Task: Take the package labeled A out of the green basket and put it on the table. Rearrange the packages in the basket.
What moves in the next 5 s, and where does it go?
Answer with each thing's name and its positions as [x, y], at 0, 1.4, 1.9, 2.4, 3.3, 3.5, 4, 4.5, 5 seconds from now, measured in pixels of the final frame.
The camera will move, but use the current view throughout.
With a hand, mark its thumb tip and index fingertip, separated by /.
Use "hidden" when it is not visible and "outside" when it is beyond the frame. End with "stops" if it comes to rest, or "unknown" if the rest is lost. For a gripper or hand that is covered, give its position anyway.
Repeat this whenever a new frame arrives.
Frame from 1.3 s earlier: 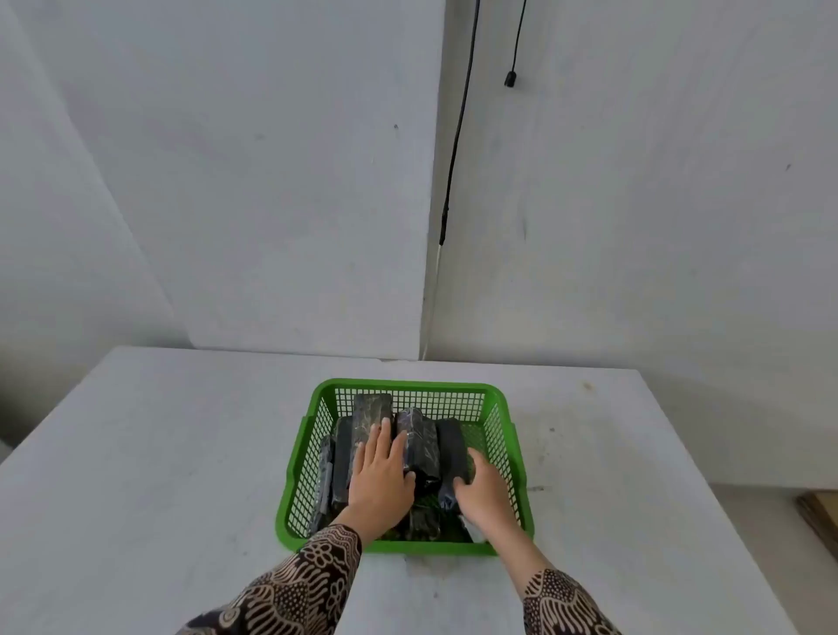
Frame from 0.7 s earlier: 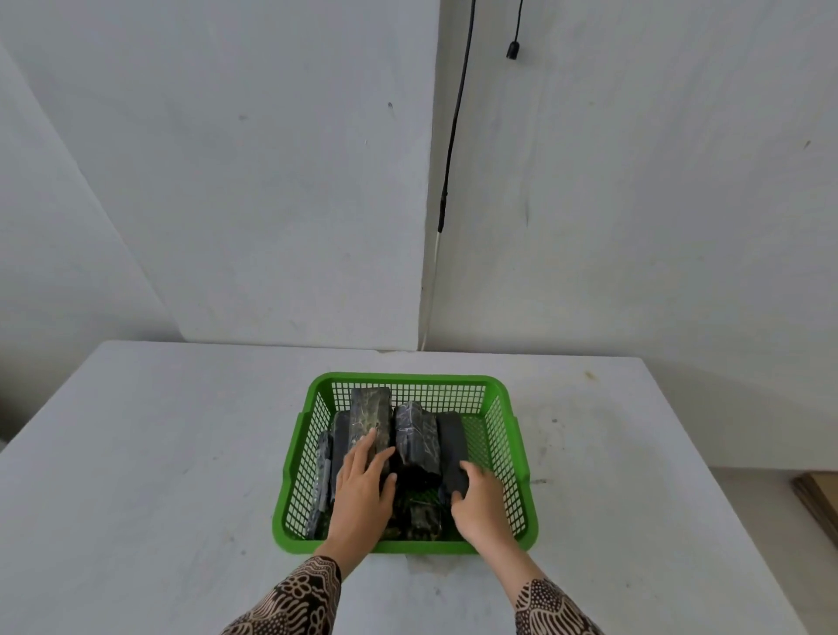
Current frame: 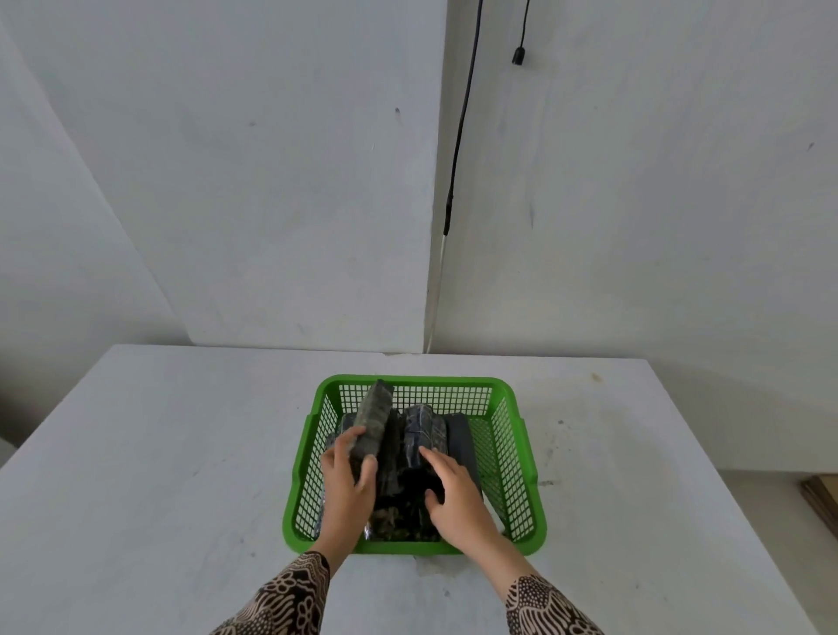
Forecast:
long black package with yellow A label: [372, 423] [489, 441] [499, 444] [573, 456] [577, 487] stops
boxy black package with white A label: [423, 440] [426, 434] [420, 432] [416, 434] [459, 416] [469, 415] [518, 403] [501, 400] [458, 421]
slim black package with white A label: [461, 446] [461, 446] [461, 446] [461, 446] [461, 446] [461, 446] [471, 435] [443, 404] [416, 405]
left hand: [369, 455]/[369, 430] [444, 466]/[446, 436] [445, 477]/[439, 443] [421, 466]/[434, 445] [408, 406]/[431, 421] [420, 400]/[440, 413] [486, 477]/[465, 459] [413, 428]/[422, 418] [386, 416]/[391, 422]
right hand: [425, 488]/[419, 442] [499, 455]/[509, 444] [507, 450]/[520, 441] [583, 478]/[596, 479] [488, 409]/[506, 380] [481, 437]/[503, 387] [524, 426]/[550, 411] [504, 415]/[532, 399] [472, 437]/[484, 430]

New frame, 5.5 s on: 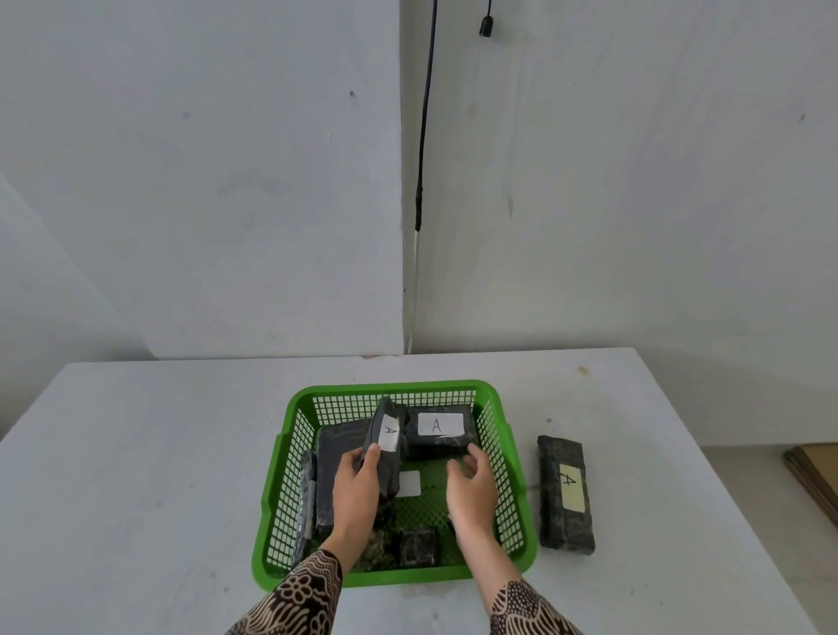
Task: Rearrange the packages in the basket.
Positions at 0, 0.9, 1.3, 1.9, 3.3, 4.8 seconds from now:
slim black package with white A label: [384, 444] [424, 473] [423, 475] [435, 478] [427, 486] [427, 486]
large flat black package with A label: [338, 467] [338, 467] [338, 467] [352, 467] [390, 407] [365, 465]
thin gray roll package with A label: [305, 504] [305, 504] [305, 504] [305, 504] hidden [270, 435]
left hand: [373, 445]/[371, 448] [381, 440]/[367, 421] [384, 454]/[389, 455] [374, 469]/[368, 456] [324, 413]/[368, 416] [283, 456]/[283, 452]
right hand: [451, 460]/[467, 442] [468, 466]/[450, 454] [446, 471]/[451, 448] [454, 482]/[441, 467] [420, 417]/[437, 386] [381, 486]/[406, 475]

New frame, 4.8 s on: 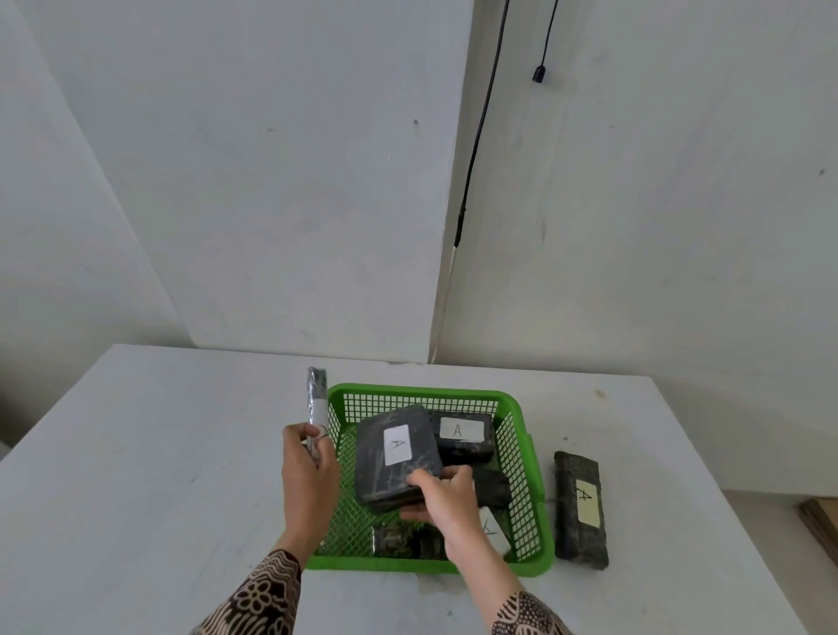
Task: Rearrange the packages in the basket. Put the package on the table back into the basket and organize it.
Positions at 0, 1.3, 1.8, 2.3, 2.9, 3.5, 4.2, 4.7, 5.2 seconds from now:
large flat black package with A label: [397, 456] [360, 462] stops
thin gray roll package with A label: [317, 416] [387, 432] [437, 472] [439, 493] [448, 486] [451, 491] stops
small white package with A label: [492, 533] [492, 533] [492, 533] [492, 533] [492, 533] [480, 528] [403, 411] [417, 424] [415, 432]
left hand: [322, 439]/[324, 435] [403, 446]/[350, 399] [392, 458]/[394, 453] [397, 472]/[404, 467] [422, 486]/[421, 457] [424, 487]/[436, 463] [400, 419]/[386, 416] [415, 428]/[404, 412] [416, 430]/[409, 420]
right hand: [409, 478]/[432, 471] [418, 439]/[414, 424] [476, 477]/[458, 458] [493, 477]/[483, 470] [495, 457]/[486, 456] [473, 522]/[473, 483] [443, 433]/[444, 409] [454, 464]/[455, 433] [458, 464]/[457, 435]

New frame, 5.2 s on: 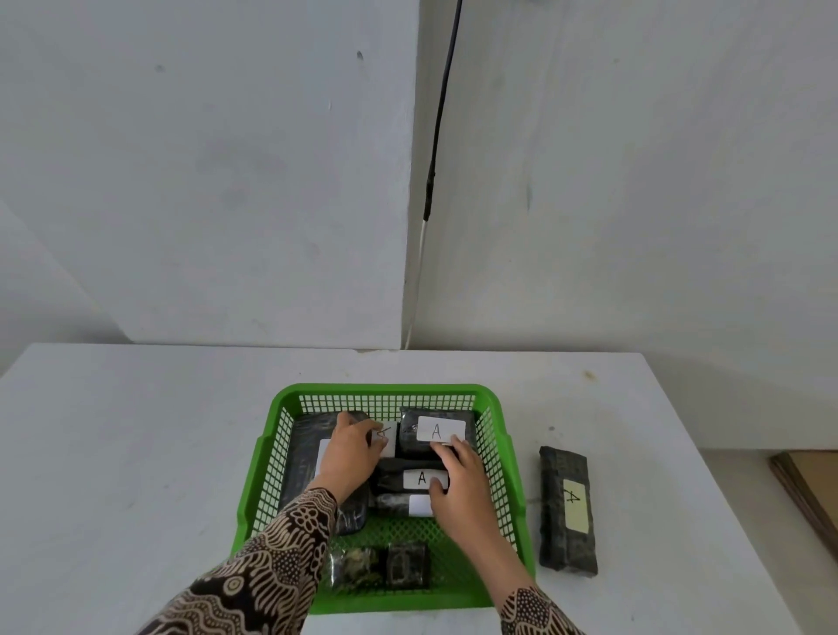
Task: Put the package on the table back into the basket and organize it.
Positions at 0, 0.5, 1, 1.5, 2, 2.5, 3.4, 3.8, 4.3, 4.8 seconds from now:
small mottled olive package: [355, 567] [351, 563] [356, 457] [364, 484] [293, 569] [290, 582] hidden hidden [287, 611] [287, 611]
small dark cube package: [407, 566] [407, 566] [407, 566] [407, 566] [407, 566] [405, 571] [387, 541] [390, 552] [356, 534] [344, 582]
left hand: [385, 435]/[379, 421] [335, 451]/[341, 470] [337, 441]/[354, 436] [355, 490]/[348, 455] [304, 533]/[325, 521] [314, 558]/[326, 551] [381, 549]/[370, 525] [379, 571]/[371, 532] [353, 521]/[356, 495] [345, 578]/[351, 550]
right hand: [433, 473]/[432, 438] [336, 552]/[351, 545] [386, 467]/[385, 426] [384, 499]/[394, 450] [419, 548]/[411, 522] [425, 549]/[425, 516] [417, 550]/[408, 540] [391, 560]/[402, 514] [417, 541]/[418, 515] [543, 491]/[542, 472]

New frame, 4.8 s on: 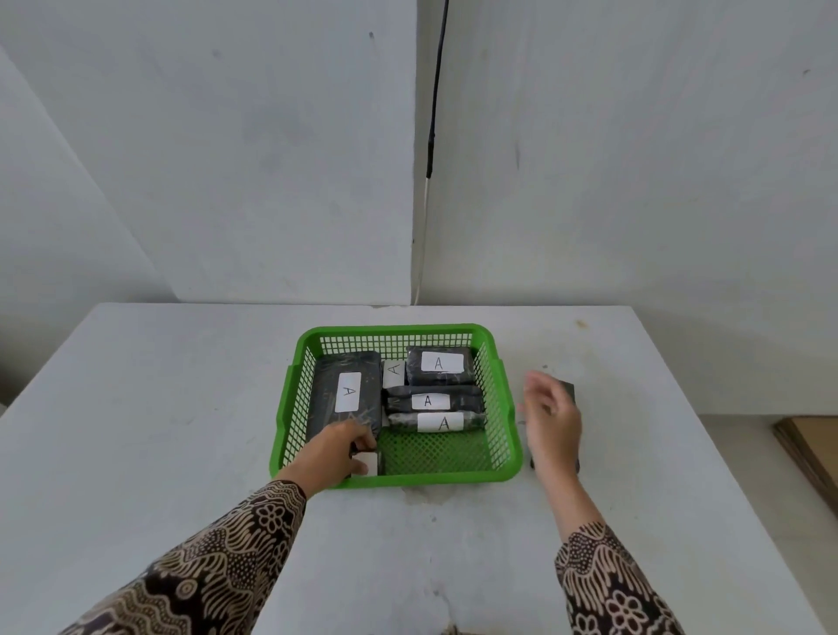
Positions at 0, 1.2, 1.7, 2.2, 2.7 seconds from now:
long black package with yellow A label: [566, 419] [453, 352] [438, 438] [440, 449] [436, 450]
left hand: [366, 469]/[371, 448] [400, 329]/[399, 318] [407, 418]/[386, 423] [399, 445]/[393, 424] [356, 423]/[362, 418]
right hand: [527, 388]/[527, 375] [479, 405]/[494, 341] [490, 420]/[498, 394] [492, 427]/[492, 404] [487, 432]/[483, 414]

